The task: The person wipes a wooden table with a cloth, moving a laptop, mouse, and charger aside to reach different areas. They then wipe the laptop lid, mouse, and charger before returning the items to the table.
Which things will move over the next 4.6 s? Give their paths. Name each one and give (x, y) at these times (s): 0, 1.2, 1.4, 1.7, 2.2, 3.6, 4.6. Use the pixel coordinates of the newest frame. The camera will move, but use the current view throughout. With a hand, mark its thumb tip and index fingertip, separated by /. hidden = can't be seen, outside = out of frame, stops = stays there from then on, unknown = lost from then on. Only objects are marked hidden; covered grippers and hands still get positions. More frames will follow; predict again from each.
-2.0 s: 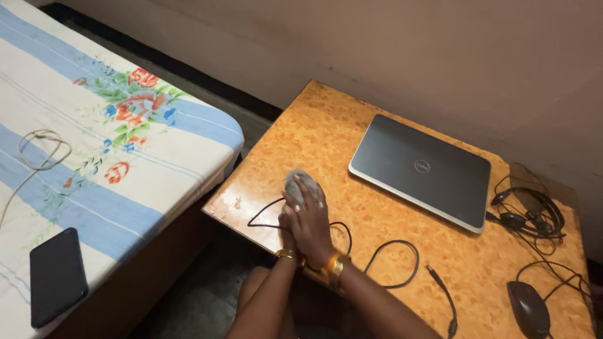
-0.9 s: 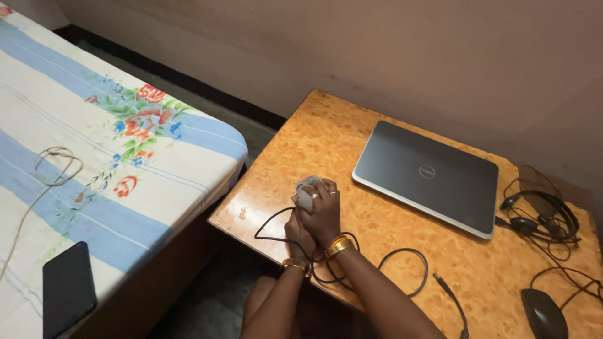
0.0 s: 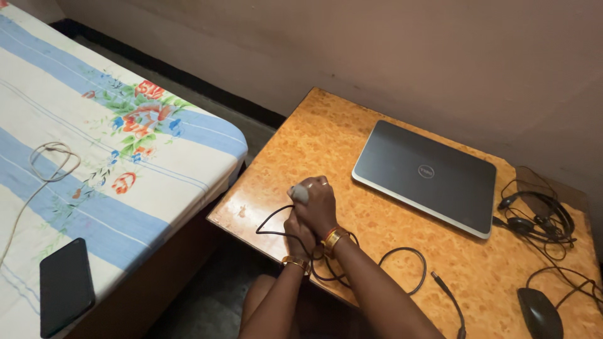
black laptop charger with cable: (307, 201) (309, 200) (309, 204) (310, 202) (313, 204) (334, 141) (322, 152)
grey cloth: (301, 193) (323, 213) (312, 194) (325, 219) (328, 224) (357, 141) (325, 132)
left hand: (303, 206)/(308, 208) (300, 204)/(309, 211) (299, 205)/(308, 206) (301, 205)/(311, 213) (304, 206)/(313, 216) (316, 132)/(317, 127) (311, 129)/(313, 129)
right hand: (290, 195)/(299, 190) (301, 208)/(317, 212) (294, 195)/(307, 203) (305, 213)/(319, 214) (312, 222)/(324, 216) (353, 138)/(358, 135) (322, 148)/(320, 133)

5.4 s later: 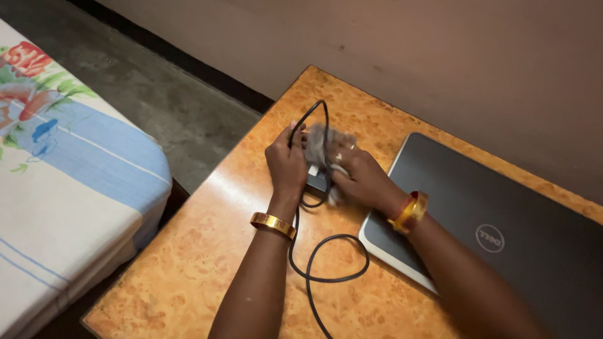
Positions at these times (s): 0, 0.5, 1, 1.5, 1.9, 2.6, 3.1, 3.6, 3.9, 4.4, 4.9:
black laptop charger with cable: (318, 171) (320, 168) (320, 157) (320, 155) (334, 110) (339, 122) (336, 127) (337, 129) (339, 128) (336, 125) (345, 122)
grey cloth: (324, 151) (326, 157) (323, 166) (317, 153) (354, 138) (332, 186) (354, 112) (356, 118) (360, 122) (356, 130) (346, 162)
left hand: (297, 125)/(302, 125) (292, 124)/(303, 126) (281, 124)/(297, 121) (213, 129)/(273, 108) (267, 125)/(278, 114) (315, 139)/(306, 124) (310, 148)/(310, 139) (313, 147)/(312, 139) (322, 149)/(311, 136) (321, 146)/(313, 140) (317, 142)/(314, 136)
right hand: (334, 179)/(329, 172) (342, 172)/(333, 170) (346, 172)/(339, 171) (316, 190)/(313, 165) (340, 153)/(343, 134) (322, 196)/(305, 186) (362, 126)/(354, 102) (356, 130)/(352, 112) (354, 127)/(363, 110) (348, 132)/(346, 123) (359, 140)/(353, 136)

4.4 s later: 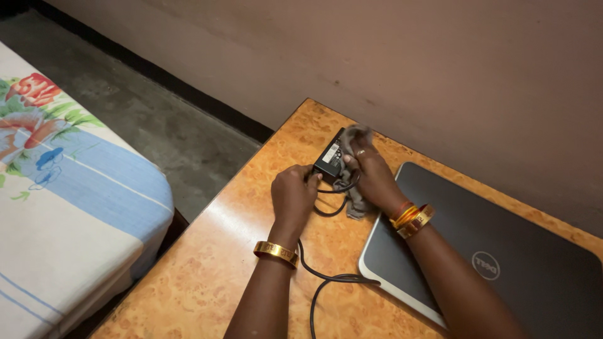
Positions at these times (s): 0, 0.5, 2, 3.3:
grey cloth: (355, 160) (346, 191) (476, 250) (352, 253)
left hand: (321, 175)/(313, 169) (317, 171)/(314, 165) (305, 167)/(309, 157) (320, 172)/(310, 174)
right hand: (347, 161)/(344, 153) (358, 169)/(352, 166) (384, 226)/(389, 207) (333, 213)/(339, 212)

